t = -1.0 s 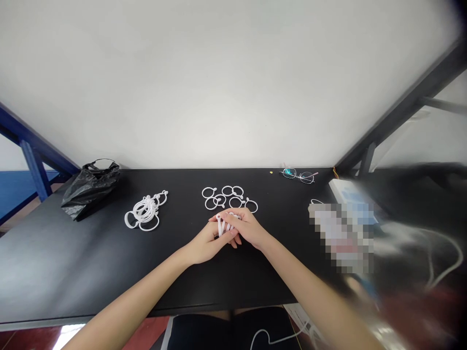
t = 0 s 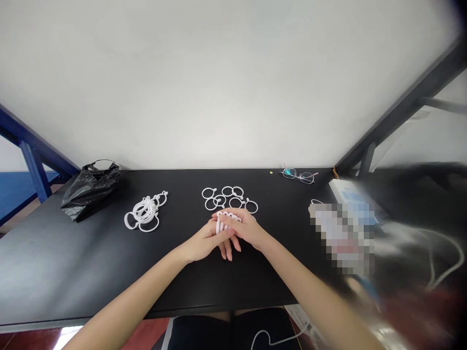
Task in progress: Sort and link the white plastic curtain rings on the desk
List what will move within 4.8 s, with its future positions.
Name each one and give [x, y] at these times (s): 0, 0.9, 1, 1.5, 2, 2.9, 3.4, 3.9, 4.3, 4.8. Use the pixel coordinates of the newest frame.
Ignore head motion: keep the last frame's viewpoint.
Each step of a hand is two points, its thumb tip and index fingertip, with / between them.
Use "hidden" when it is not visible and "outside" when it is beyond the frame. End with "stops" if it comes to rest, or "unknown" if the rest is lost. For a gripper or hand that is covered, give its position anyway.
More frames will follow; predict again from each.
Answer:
bunch of white curtain rings: [227, 223] [227, 222] [227, 222] [221, 218] [220, 215] [221, 221] [219, 219] stops
left hand: [236, 229]/[239, 249] [237, 231]/[239, 251] [237, 231]/[238, 251] [228, 221]/[235, 235] [223, 215]/[224, 231] [222, 221]/[224, 223] [221, 217]/[218, 220] [223, 214]/[221, 219] stops
right hand: [218, 215]/[212, 218] [217, 220]/[211, 222] [216, 220]/[211, 222] [221, 213]/[221, 223] [224, 215]/[221, 218] [219, 229]/[222, 211] [219, 227]/[226, 216] [219, 223]/[226, 214] [217, 227]/[225, 214] [216, 228]/[224, 217]

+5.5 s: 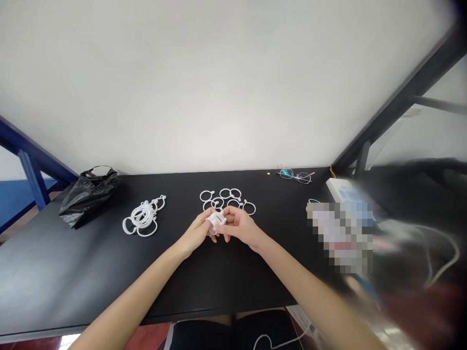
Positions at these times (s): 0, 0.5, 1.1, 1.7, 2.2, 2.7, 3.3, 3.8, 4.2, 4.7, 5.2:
bunch of white curtain rings: [217, 222] [217, 222] [217, 222] [217, 222] [216, 223] [216, 224] [216, 227] [212, 228] [211, 228] [161, 209] [160, 205]
left hand: [221, 218]/[218, 224] [221, 219]/[220, 224] [219, 223]/[221, 223] [217, 223]/[220, 224] [219, 226]/[220, 224] [216, 225]/[220, 224] [217, 229]/[220, 224] [215, 228]/[220, 228] [222, 224]/[222, 232] [166, 208]/[162, 217] [156, 211]/[149, 211]
right hand: [214, 231]/[222, 220] [214, 226]/[219, 224] [212, 231]/[219, 224] [213, 229]/[219, 225] [213, 229]/[217, 226] [211, 232]/[213, 232] [206, 238]/[212, 243] [217, 227]/[214, 248] [224, 230]/[222, 256] [219, 217]/[214, 219] [224, 210]/[222, 216]

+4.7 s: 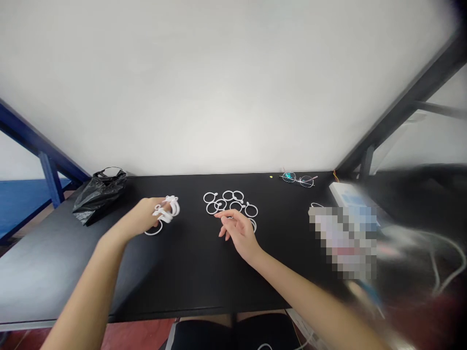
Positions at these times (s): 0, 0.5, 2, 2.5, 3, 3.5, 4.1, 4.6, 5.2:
bunch of white curtain rings: hidden hidden [231, 205] [227, 212] [222, 208] [222, 210] [224, 212] [225, 214] [226, 216]
left hand: [171, 209]/[167, 217] [162, 211]/[155, 211] [220, 198]/[215, 190] [224, 198]/[226, 197] [215, 192]/[224, 192] [215, 192]/[224, 191] [219, 194]/[228, 195] [221, 196]/[232, 198] [222, 197]/[233, 200]
right hand: [222, 218]/[217, 220] [227, 211]/[225, 217] [236, 210]/[237, 207] [233, 205]/[234, 204] [238, 199]/[240, 200] [230, 212]/[231, 208] [230, 212]/[231, 208] [230, 211]/[229, 209] [231, 214]/[227, 211]

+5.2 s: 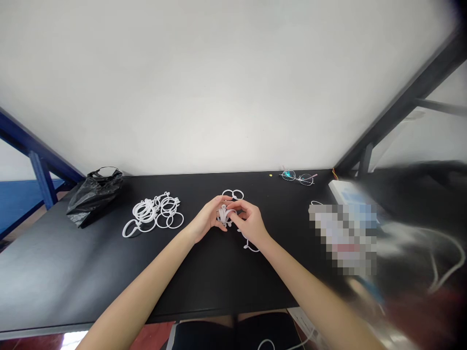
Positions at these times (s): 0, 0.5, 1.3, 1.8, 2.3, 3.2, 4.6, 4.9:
bunch of white curtain rings: [226, 216] [226, 216] [227, 213] [225, 213] [225, 213] [224, 211] [225, 205] [225, 204]
left hand: [222, 196]/[233, 199] [223, 197]/[233, 201] [210, 190]/[236, 194] [198, 184]/[230, 190] [196, 184]/[229, 190] [193, 183]/[225, 188] [194, 183]/[223, 190] [197, 184]/[225, 192]
right hand: [231, 214]/[227, 210] [231, 214]/[227, 212] [220, 223]/[223, 212] [220, 221]/[222, 218] [220, 222]/[219, 216] [222, 221]/[221, 215] [226, 212]/[224, 212] [227, 208]/[226, 209]

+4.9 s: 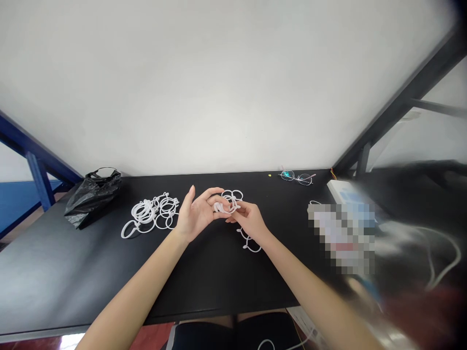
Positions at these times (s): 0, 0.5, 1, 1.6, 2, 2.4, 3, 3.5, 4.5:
bunch of white curtain rings: [225, 204] [224, 202] [224, 201] [225, 202] [230, 207] [229, 211] [233, 216] stops
left hand: [196, 184]/[224, 192] [198, 186]/[225, 192] [208, 196]/[227, 199] [236, 221]/[243, 216] [245, 233]/[249, 227] [249, 241]/[251, 236] [252, 246]/[253, 240] [253, 248]/[253, 244] [249, 238]/[251, 240]
right hand: [226, 208]/[225, 209] [230, 207]/[236, 205] [230, 204]/[233, 204] [230, 203]/[231, 211] [234, 197]/[228, 206] [230, 204]/[225, 205] [228, 208]/[226, 209] [227, 210]/[231, 213] [228, 206]/[225, 209]

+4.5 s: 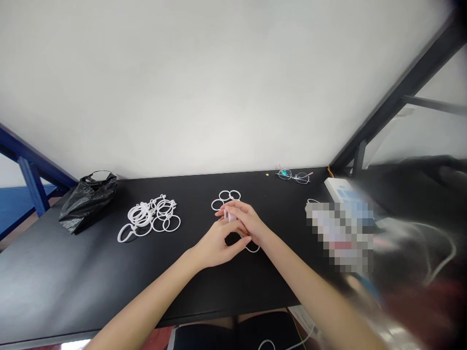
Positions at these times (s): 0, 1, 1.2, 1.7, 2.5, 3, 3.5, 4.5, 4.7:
left hand: [247, 238]/[249, 240] [247, 238]/[248, 239] [247, 237]/[246, 239] [247, 237]/[247, 238] [246, 238]/[246, 240] [248, 239]/[247, 242] [245, 235]/[245, 241] [238, 223]/[239, 230] [235, 221]/[239, 224]
right hand: [225, 207]/[223, 210] [228, 202]/[223, 208] [224, 207]/[222, 208] [230, 201]/[223, 208] [226, 206]/[222, 208] [228, 204]/[222, 209] [228, 203]/[222, 209] [229, 203]/[222, 207] [233, 199]/[226, 202]

